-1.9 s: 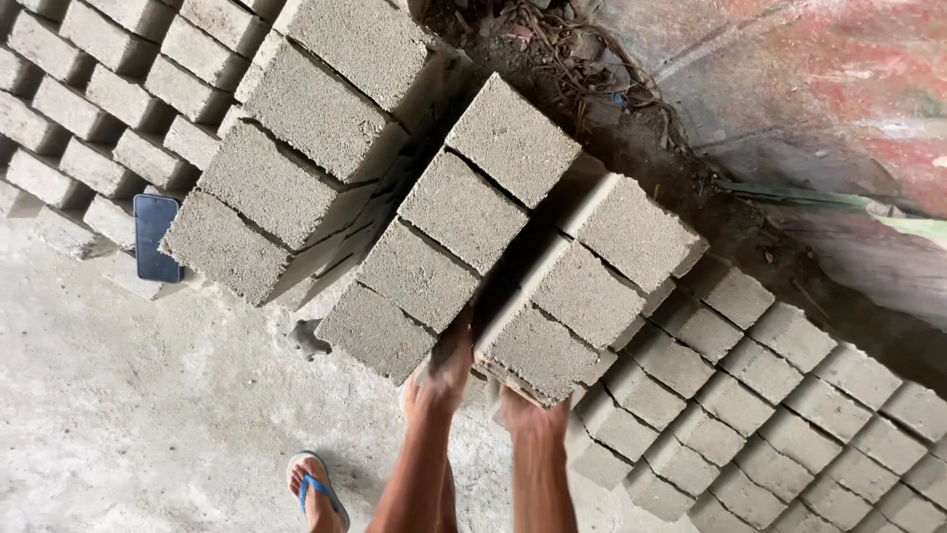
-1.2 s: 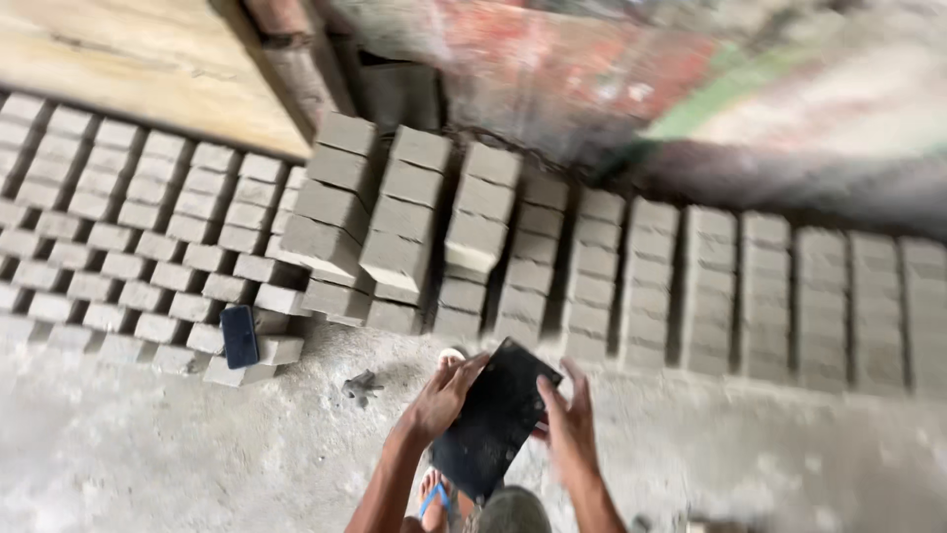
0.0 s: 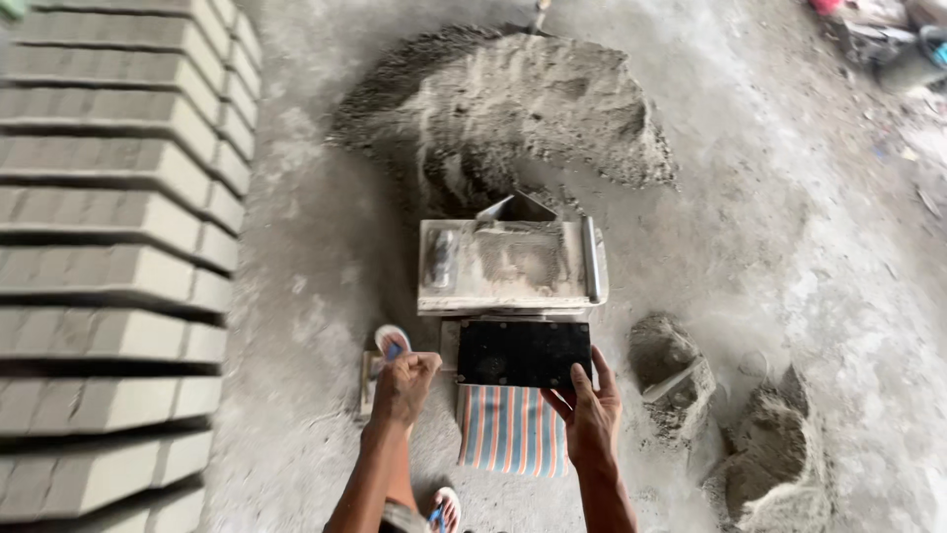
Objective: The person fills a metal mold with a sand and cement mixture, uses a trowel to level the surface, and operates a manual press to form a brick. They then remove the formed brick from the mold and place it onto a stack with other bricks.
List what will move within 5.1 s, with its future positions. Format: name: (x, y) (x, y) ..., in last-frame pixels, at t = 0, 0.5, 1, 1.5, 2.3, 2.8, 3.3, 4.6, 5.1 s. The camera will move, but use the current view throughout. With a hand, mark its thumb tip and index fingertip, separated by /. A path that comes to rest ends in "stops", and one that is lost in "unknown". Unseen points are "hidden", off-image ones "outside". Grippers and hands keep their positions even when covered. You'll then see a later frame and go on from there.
black rectangular base plate: (524, 354) (549, 238) (525, 263) (525, 263) (525, 263) (525, 263) (525, 263) (525, 263) hidden
metal brick mold with handles: (518, 346) (518, 346) (518, 346) (518, 346) (518, 346) (518, 346) (518, 346) (525, 269) (522, 274)
left hand: (435, 361)/(435, 383) (510, 218)/(504, 232) (503, 258)/(491, 260) (483, 364)/(469, 383) (530, 251)/(530, 255) (523, 261)/(524, 261) (499, 314)/(499, 321) (471, 241)/(471, 255) (505, 202)/(496, 203)
right hand: (578, 378)/(594, 356) (588, 224)/(598, 224) (562, 272)/(566, 263) (588, 325)/(589, 328) (548, 251)/(542, 259) (550, 260)/(550, 257) (557, 322)/(557, 327) (584, 237)/(577, 245) (548, 197)/(549, 192)

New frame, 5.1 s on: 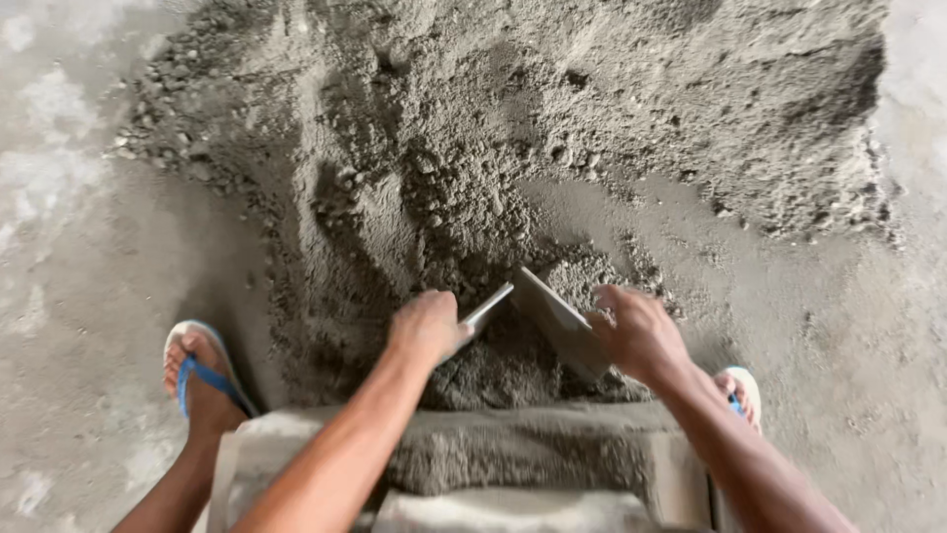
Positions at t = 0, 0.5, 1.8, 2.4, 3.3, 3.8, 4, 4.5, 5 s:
pale ridged scoop plate: (479, 314) (258, 255) (449, 246) (460, 496) outside (368, 362) (358, 383) (395, 467) outside
gray scoop plate: (559, 320) (584, 218) hidden outside outside (522, 392) (525, 416) (483, 523) outside
left hand: (467, 344)/(449, 333) (250, 258)/(244, 266) (452, 304)/(449, 311) outside outside (354, 393)/(358, 347) (332, 408)/(335, 362) outside/(365, 526) outside
right hand: (592, 329)/(596, 305) (593, 224)/(603, 215) (595, 352)/(597, 310) outside outside (539, 391)/(537, 369) (538, 417)/(527, 391) outside/(513, 528) outside

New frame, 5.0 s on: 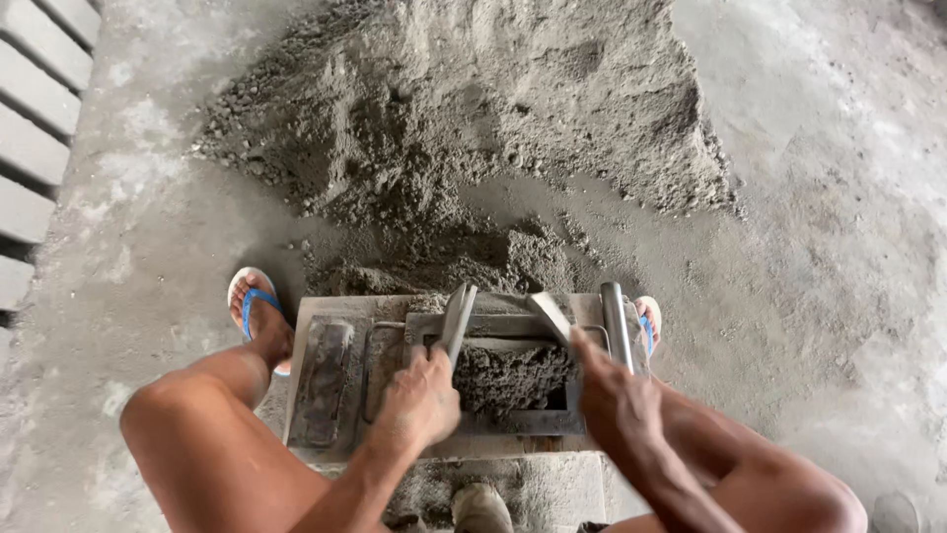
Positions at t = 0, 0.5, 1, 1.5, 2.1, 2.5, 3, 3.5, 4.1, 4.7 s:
pale ridged scoop plate: (456, 326) (510, 350) (440, 235) (416, 249) (447, 293) (465, 324) (509, 356) (461, 303) (498, 340) (334, 391)
gray scoop plate: (552, 321) (507, 411) (496, 287) (482, 292) (476, 335) (536, 337) (500, 405) (502, 352) (508, 484) (647, 392)
left hand: (448, 399)/(446, 368) (470, 358)/(502, 339) (422, 234)/(420, 228) (411, 214)/(406, 211) (429, 356)/(429, 319) (461, 389)/(456, 357) (464, 358)/(505, 354) (448, 380)/(437, 352) (450, 362)/(485, 337) (354, 386)/(345, 390)
right hand: (588, 368)/(571, 340) (554, 401)/(540, 406) (508, 252)/(498, 251) (482, 247)/(479, 252) (532, 332)/(506, 336) (574, 384)/(572, 365) (558, 390)/(553, 404) (552, 367)/(521, 361) (568, 447)/(545, 446) (628, 385)/(623, 403)

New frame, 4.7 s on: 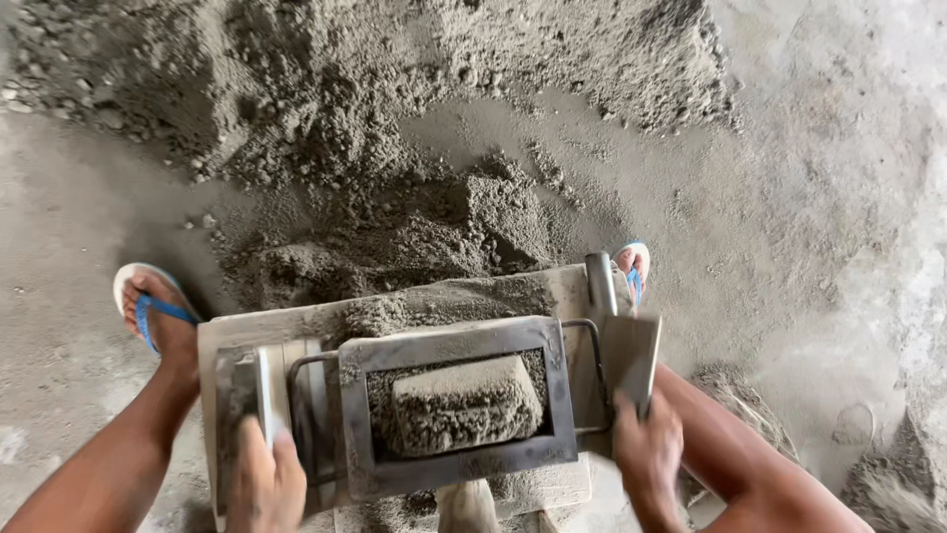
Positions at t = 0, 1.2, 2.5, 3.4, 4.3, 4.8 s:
pale ridged scoop plate: (271, 403) (351, 209) stops
gray scoop plate: (633, 367) (431, 188) stops
wooden tamping block: hidden hidden outside (492, 416) (457, 425) (451, 421)
thick steel rod: (602, 289) (602, 289) (602, 289) (613, 358) (576, 502) (590, 512)
left hand: (279, 435)/(269, 438) (229, 392)/(244, 387) outside (570, 455)/(529, 402) (404, 505)/(384, 395) (408, 497)/(381, 393)
right hand: (621, 395)/(614, 415) (589, 362)/(580, 359) outside (609, 352)/(625, 351) outside outside

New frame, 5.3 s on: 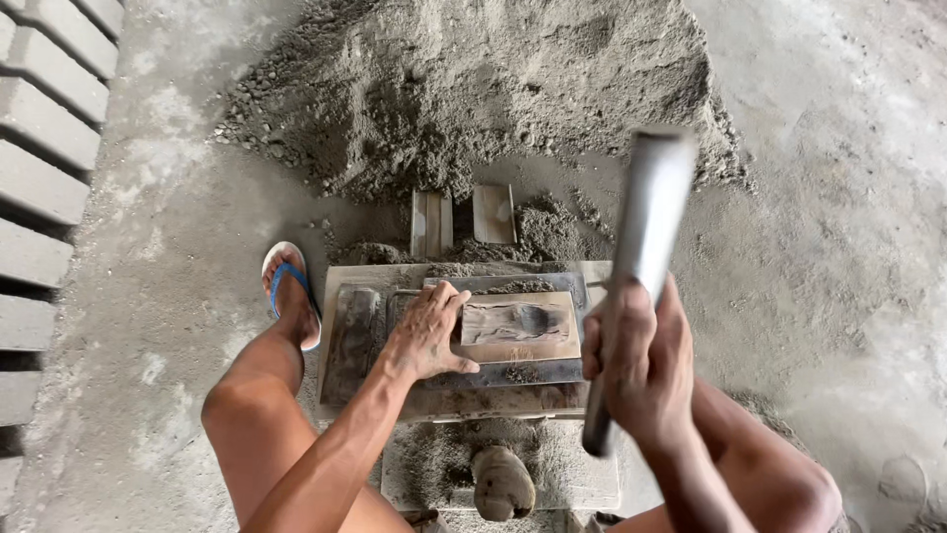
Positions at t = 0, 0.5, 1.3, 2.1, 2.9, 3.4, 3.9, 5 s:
wooden tamping block: (512, 327) (510, 331) (510, 324) (174, 411) hidden hidden hidden hidden
thick steel rod: (633, 289) (598, 346) (612, 349) (625, 385) stops
left hand: (484, 384)/(465, 301) (464, 369)/(467, 302) (544, 358)/(533, 298) (187, 452)/(153, 403) (294, 328)/(287, 292) (527, 349)/(535, 316) (673, 331)/(658, 287) outside/(922, 518)
right hand: (623, 318)/(616, 309) (585, 363)/(562, 367) (645, 357)/(636, 368) (165, 441)/(132, 405) (342, 390)/(328, 358) (555, 339)/(550, 298) (764, 336)/(767, 333) (745, 527)/outside

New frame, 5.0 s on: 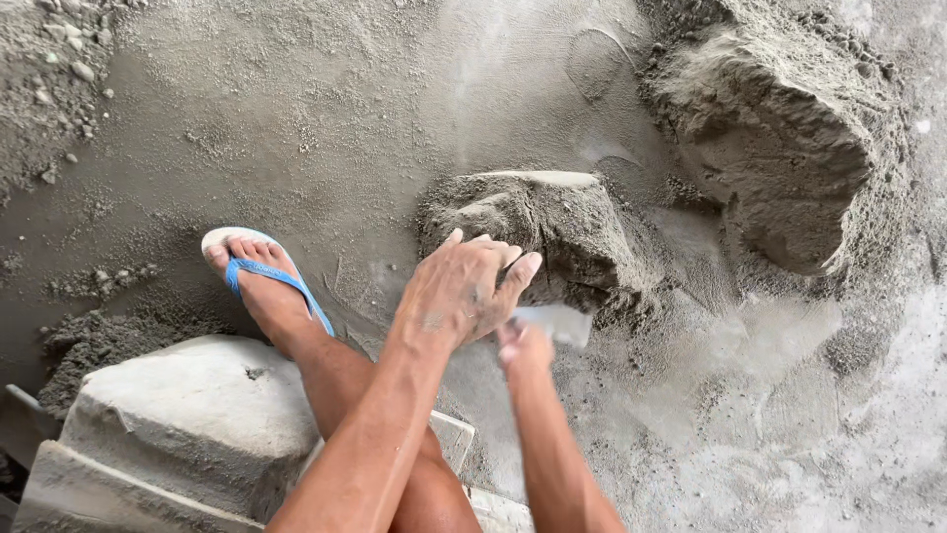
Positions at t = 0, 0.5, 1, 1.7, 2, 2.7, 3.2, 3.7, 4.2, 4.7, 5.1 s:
flat rectangular trowel blade: (545, 324) (548, 253) outside outside outside outside outside outside outside outside outside
left hand: (539, 269)/(518, 264) (414, 274)/(414, 243) outside outside outside outside outside outside outside outside outside
right hand: (520, 332)/(529, 333) (555, 280)/(571, 274) outside outside outside outside outside outside outside outside outside

